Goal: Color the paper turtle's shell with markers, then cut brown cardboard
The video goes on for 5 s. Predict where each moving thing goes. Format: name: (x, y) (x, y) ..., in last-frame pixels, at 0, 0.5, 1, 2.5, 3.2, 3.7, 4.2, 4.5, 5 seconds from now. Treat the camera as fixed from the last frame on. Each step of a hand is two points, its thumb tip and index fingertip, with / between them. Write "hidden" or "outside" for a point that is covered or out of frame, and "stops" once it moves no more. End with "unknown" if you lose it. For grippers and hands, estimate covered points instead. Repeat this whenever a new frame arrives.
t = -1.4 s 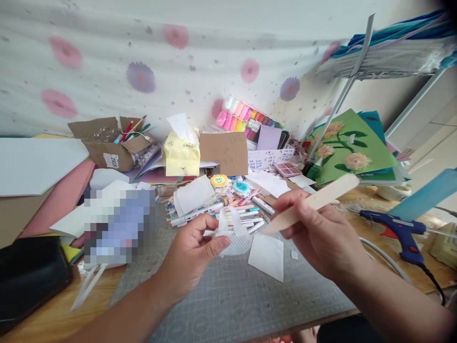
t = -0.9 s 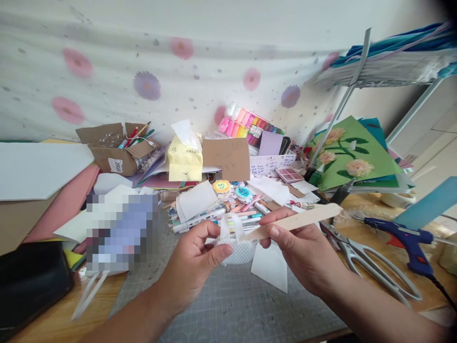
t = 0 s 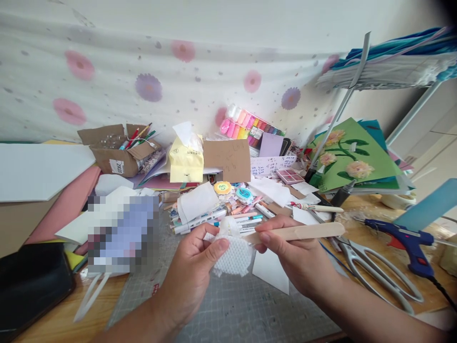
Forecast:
white paper turtle: (233, 253) (222, 239) (229, 249) (231, 251) (233, 251) (235, 247) (239, 248) (238, 249) (240, 253)
pointed wooden craft stick: (296, 232) (323, 227) (265, 212) (264, 217) (266, 221) (271, 218) (275, 219) stops
left hand: (229, 237)/(221, 242) (220, 227)/(215, 233) (231, 234)/(221, 236) (236, 243)/(224, 245) (236, 245)/(227, 241) (234, 240)/(224, 244) (235, 240)/(226, 241) (232, 238)/(222, 244) (234, 242)/(222, 248)
right hand: (261, 233)/(261, 231) (286, 220)/(283, 226) (236, 230)/(242, 232) (237, 238)/(241, 234) (240, 245)/(249, 246) (243, 245)/(247, 235) (248, 244)/(255, 243) (246, 244)/(251, 240) (249, 245)/(254, 244)

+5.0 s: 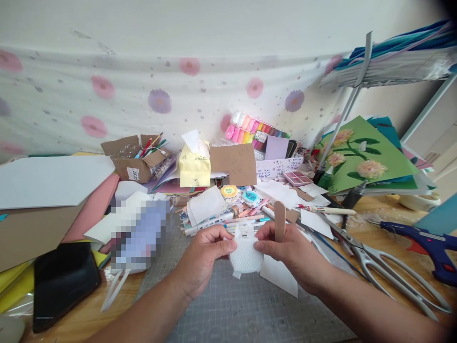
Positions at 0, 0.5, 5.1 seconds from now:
left hand: (240, 243)/(229, 248) (242, 240)/(230, 246) (250, 297)/(258, 304)
right hand: (254, 246)/(260, 245) (256, 236)/(259, 236) unknown

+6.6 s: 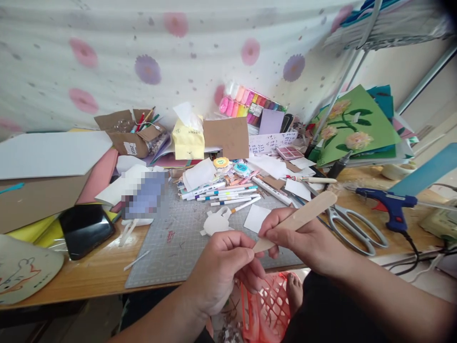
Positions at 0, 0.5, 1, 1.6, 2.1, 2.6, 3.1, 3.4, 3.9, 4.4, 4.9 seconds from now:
pointed wooden craft stick: (296, 220) (295, 223) (293, 220) (289, 219) (289, 221) (287, 221) (285, 217) (278, 213) (281, 219) (285, 228) (315, 202)
left hand: (257, 255)/(256, 257) (256, 258)/(263, 259) (258, 255)/(262, 261) (256, 252)/(263, 260) (257, 260)/(263, 262) (254, 261)/(259, 262) (258, 254)/(262, 261) (255, 256)/(261, 258) (258, 253)/(260, 262) (249, 272)/(253, 275) (263, 258)/(263, 266)
right hand: (264, 233)/(264, 237) (263, 237)/(264, 241) (260, 234)/(264, 236) (257, 235)/(261, 236) (259, 236)/(263, 238) (257, 237)/(262, 239) (253, 233)/(260, 233) (250, 232)/(256, 234) (250, 243)/(260, 238) (251, 248)/(258, 251) (298, 200)/(295, 213)

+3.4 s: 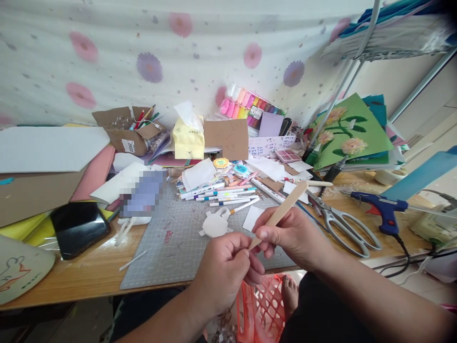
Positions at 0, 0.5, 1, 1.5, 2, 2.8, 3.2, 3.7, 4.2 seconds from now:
pointed wooden craft stick: (279, 213) (282, 220) (286, 229) (316, 203) (296, 210) (288, 216) (333, 194) (272, 236) (272, 236)
left hand: (255, 256)/(261, 258) (259, 253)/(261, 263) (249, 272)/(253, 276) (264, 258)/(264, 267) (283, 251)/(285, 269) (271, 258)/(270, 278) (253, 342)/(268, 318) (210, 223)/(208, 211) (211, 232)/(202, 221)
right hand: (252, 231)/(257, 235) (252, 243)/(261, 238) (253, 248)/(258, 251) (300, 200)/(296, 214) (272, 215)/(272, 222) (262, 226)/(269, 237) (296, 201)/(291, 205) (293, 211)/(277, 202) (244, 214)/(236, 214)

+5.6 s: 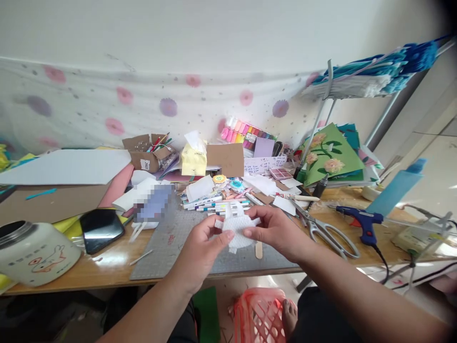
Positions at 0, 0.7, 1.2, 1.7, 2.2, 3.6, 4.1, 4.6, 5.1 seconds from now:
white paper turtle: (238, 231) (230, 290) (208, 244) (235, 240) (232, 236) stops
white marker with blue band: (215, 209) (215, 209) (215, 209) (215, 209) (215, 209) (227, 212) (243, 227) (245, 228) (242, 223)
left hand: (236, 229)/(232, 227) (222, 288)/(219, 292) (202, 242)/(199, 240) (231, 242)/(226, 238) (209, 202)/(212, 202) (219, 213)/(223, 217) (228, 234)/(226, 242) (226, 231)/(218, 241) (224, 227)/(216, 236)
right hand: (241, 233)/(245, 224) (241, 277)/(237, 263) (251, 219)/(240, 223) (245, 216)/(244, 219) (243, 211)/(240, 215) (242, 208)/(245, 211) (225, 223)/(228, 230) (226, 227)/(228, 227) (226, 223)/(228, 224)

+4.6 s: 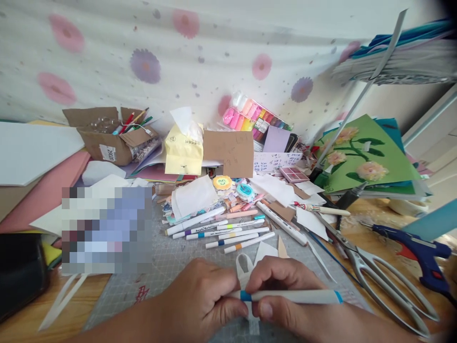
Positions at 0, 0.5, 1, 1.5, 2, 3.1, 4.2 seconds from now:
white marker with blue band: (286, 296) (279, 284) (278, 284) (269, 267) (268, 270) (220, 234) (227, 238)
left hand: (253, 312)/(230, 313) (250, 305)/(226, 305) (252, 301)/(228, 304) (242, 280)/(218, 294) (242, 280)/(227, 292) (211, 238)/(205, 242) (218, 248)/(223, 254)
right hand: (258, 312)/(256, 299) (256, 301)/(253, 288) (261, 302)/(256, 285) (275, 274)/(266, 264) (268, 275)/(264, 271) (338, 242)/(339, 244) unknown

